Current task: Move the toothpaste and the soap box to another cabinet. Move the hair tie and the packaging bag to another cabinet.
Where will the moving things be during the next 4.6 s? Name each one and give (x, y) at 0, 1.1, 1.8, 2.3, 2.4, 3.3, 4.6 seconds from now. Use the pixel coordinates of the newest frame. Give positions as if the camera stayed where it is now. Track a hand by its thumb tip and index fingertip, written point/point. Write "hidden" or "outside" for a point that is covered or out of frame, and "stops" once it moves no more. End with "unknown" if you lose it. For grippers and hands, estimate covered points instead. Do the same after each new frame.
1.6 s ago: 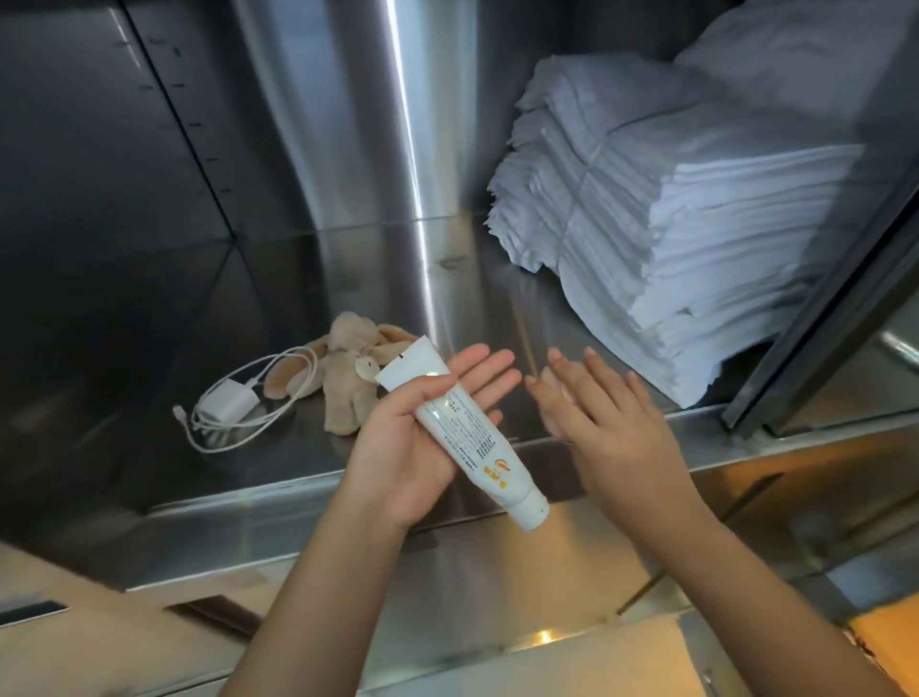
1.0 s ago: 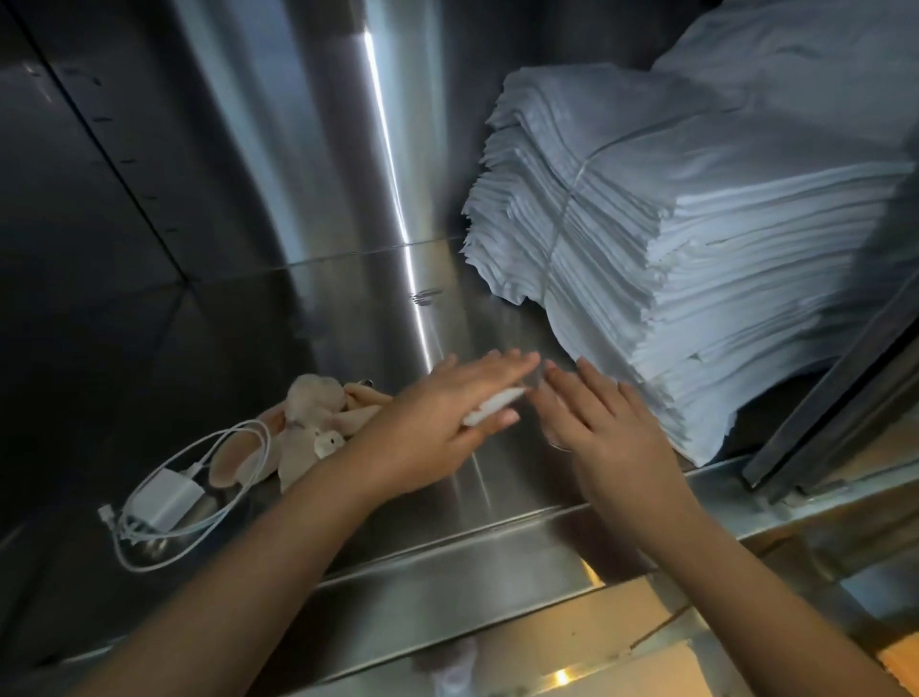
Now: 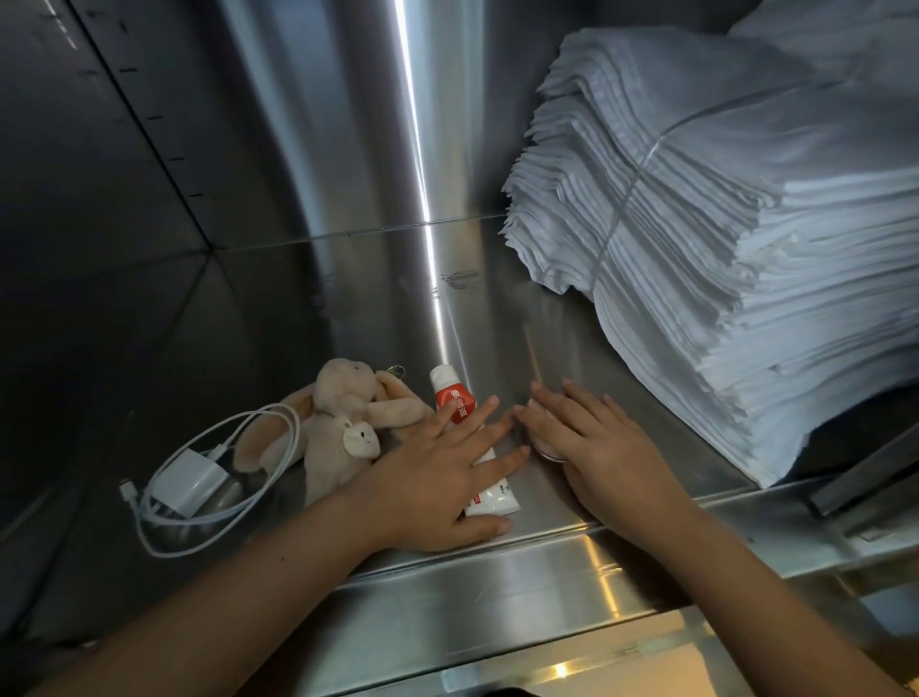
white and red toothpaste tube: (471, 438) (430, 431) (401, 424) (399, 428) (399, 428) (399, 428) hidden
pink soap box: (550, 443) (466, 423) (449, 419) (459, 415) (459, 415) (459, 415) hidden
left hand: (516, 518)/(539, 435) (457, 496)/(442, 390) (435, 482)/(413, 379) (543, 517)/(523, 422) (571, 530)/(550, 432) outside unknown
right hand: (559, 439)/(528, 411) (439, 457)/(432, 388) (426, 447)/(423, 378) (556, 509)/(558, 440) (584, 530)/(585, 456) outside unknown

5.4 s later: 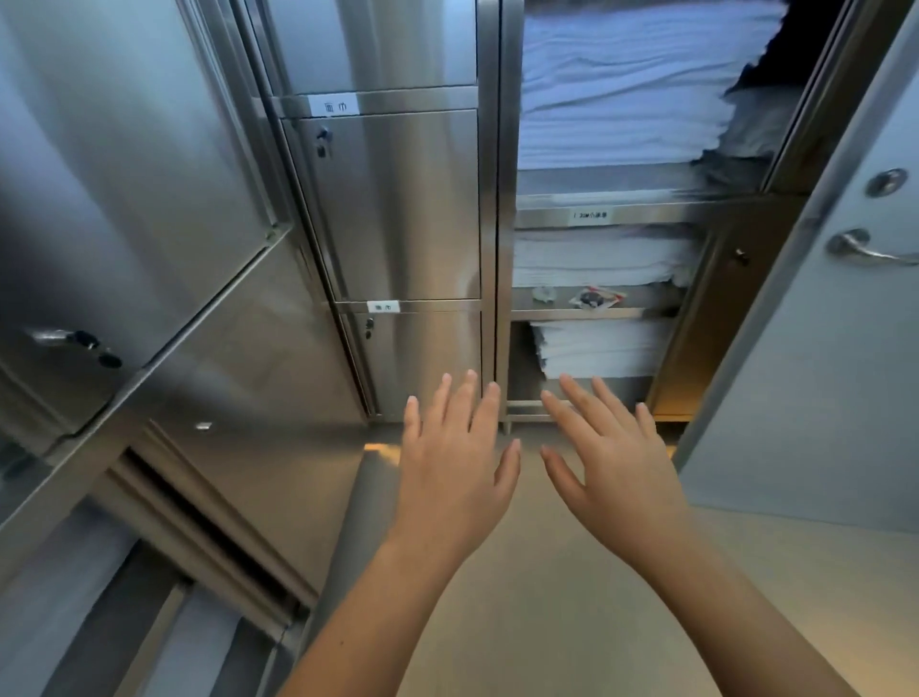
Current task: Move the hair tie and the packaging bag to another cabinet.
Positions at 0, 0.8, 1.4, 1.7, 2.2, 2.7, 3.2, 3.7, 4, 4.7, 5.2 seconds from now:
left hand: (506, 447)/(483, 395) (621, 308)/(612, 277) (611, 262)/(608, 240) (593, 248)/(592, 229) (604, 245)/(599, 243) (587, 291)/(583, 288) (570, 305)/(565, 299) (568, 303)/(558, 292) (567, 303)/(559, 289) (569, 307)/(559, 286) (552, 311)/(557, 303)
right hand: (544, 456)/(546, 399) (651, 301)/(655, 267) (638, 254)/(640, 229) (623, 245)/(626, 223) (619, 262)/(622, 243) (594, 300)/(599, 284) (582, 311)/(587, 297) (582, 319)/(582, 294) stops

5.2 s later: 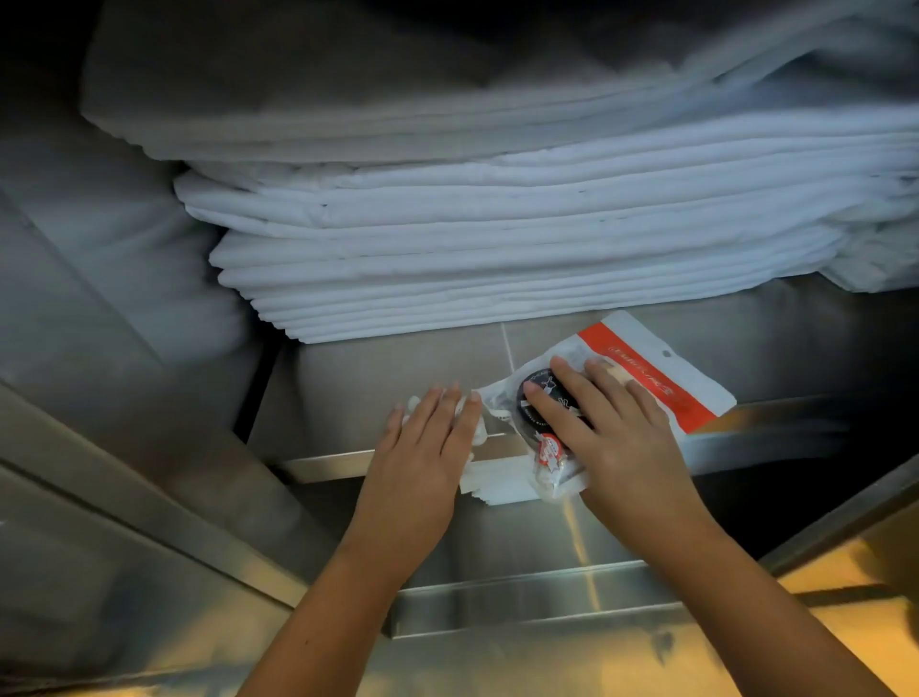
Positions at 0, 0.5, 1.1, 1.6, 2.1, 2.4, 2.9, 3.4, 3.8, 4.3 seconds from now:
white and red packaging bag: (596, 398) (636, 396) hidden hidden hidden hidden hidden hidden hidden hidden
left hand: (436, 452)/(461, 404) (420, 459)/(473, 391) unknown

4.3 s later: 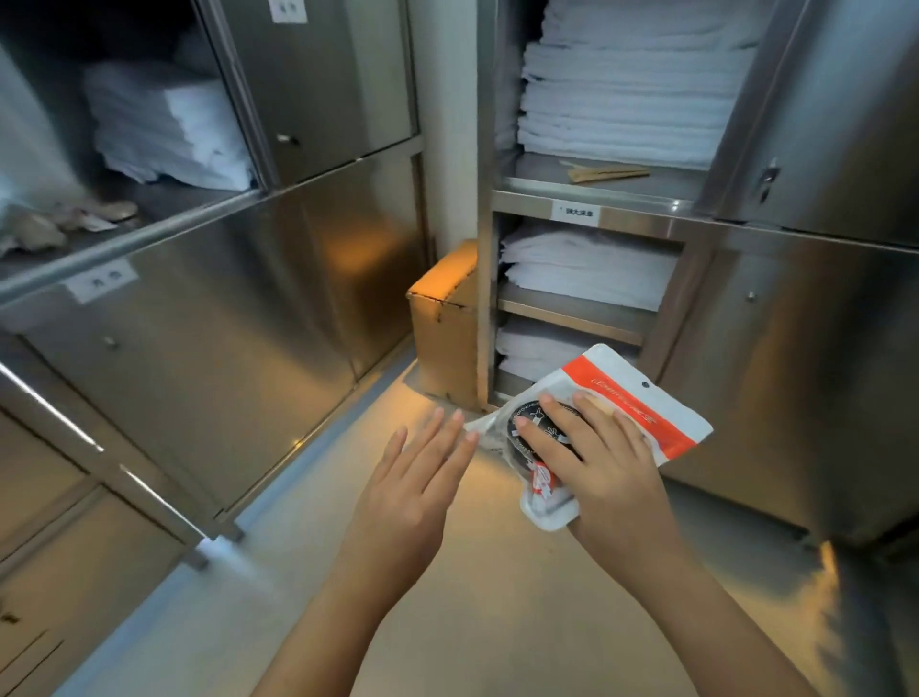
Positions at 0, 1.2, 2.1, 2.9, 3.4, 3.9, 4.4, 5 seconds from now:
white and red packaging bag: (584, 431) (363, 253) (220, 205) (186, 199) (177, 190) (174, 189) (160, 192) (156, 186)
left hand: (427, 468)/(466, 423) (256, 292)/(277, 274) (127, 231)/(139, 197) (130, 226)/(131, 192) (131, 197)/(135, 188) (121, 193)/(126, 183) (116, 185)/(124, 174) (140, 177)/(144, 148)
right hand: (553, 474)/(530, 421) (350, 281)/(332, 249) (210, 237)/(186, 204) (188, 209)/(164, 203) (185, 214)/(152, 194) (156, 211)/(141, 190) (170, 207)/(139, 191) (185, 195)/(164, 167)

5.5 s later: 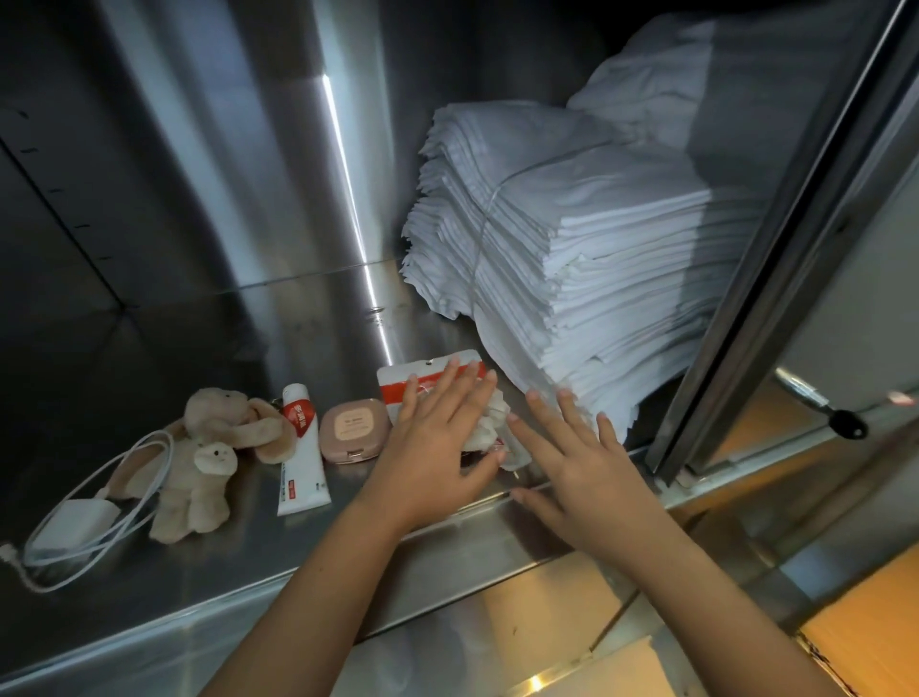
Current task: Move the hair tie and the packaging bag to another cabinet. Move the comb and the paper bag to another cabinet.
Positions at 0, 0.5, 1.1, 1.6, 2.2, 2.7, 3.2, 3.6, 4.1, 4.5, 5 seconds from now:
white scrunchie hair tie: (484, 420) (433, 394) (433, 394) (433, 394) (433, 394) (433, 394) hidden hidden hidden hidden hidden
left hand: (507, 442)/(494, 362) (430, 449)/(399, 376) (430, 439)/(408, 369) (464, 474)/(452, 416) (612, 572)/(614, 504) outside unknown
right hand: (507, 486)/(503, 404) (446, 477)/(433, 396) (437, 464)/(418, 387) (485, 479)/(486, 408) (633, 596)/(659, 507) outside unknown

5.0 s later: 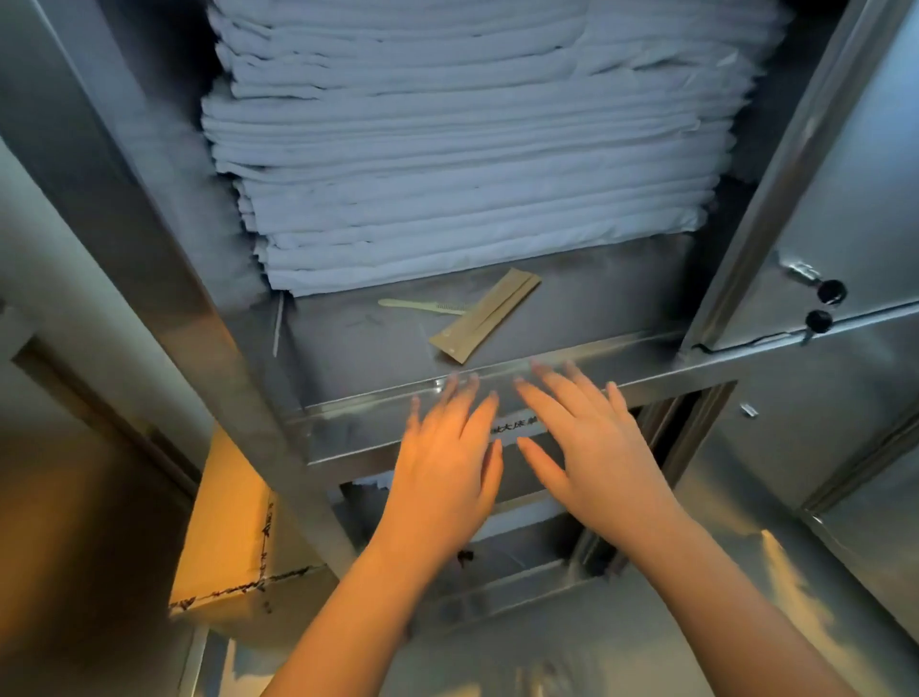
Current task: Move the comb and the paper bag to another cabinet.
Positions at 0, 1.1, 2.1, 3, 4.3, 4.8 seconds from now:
cream plastic comb: (422, 306) (428, 306) (447, 335) (452, 354) (451, 390) (410, 329)
brown paper bag: (485, 315) (494, 311) (531, 327) (539, 346) (546, 353) (545, 344)
left hand: (488, 452)/(485, 403) (448, 307)/(439, 282) (473, 333)/(438, 318) (484, 344)/(452, 319) (453, 378)/(454, 337) (432, 305)/(435, 282)
right hand: (524, 453)/(523, 390) (481, 331)/(461, 295) (513, 352)/(491, 317) (527, 380)/(500, 335) (537, 386)/(495, 344) (531, 365)/(502, 336)

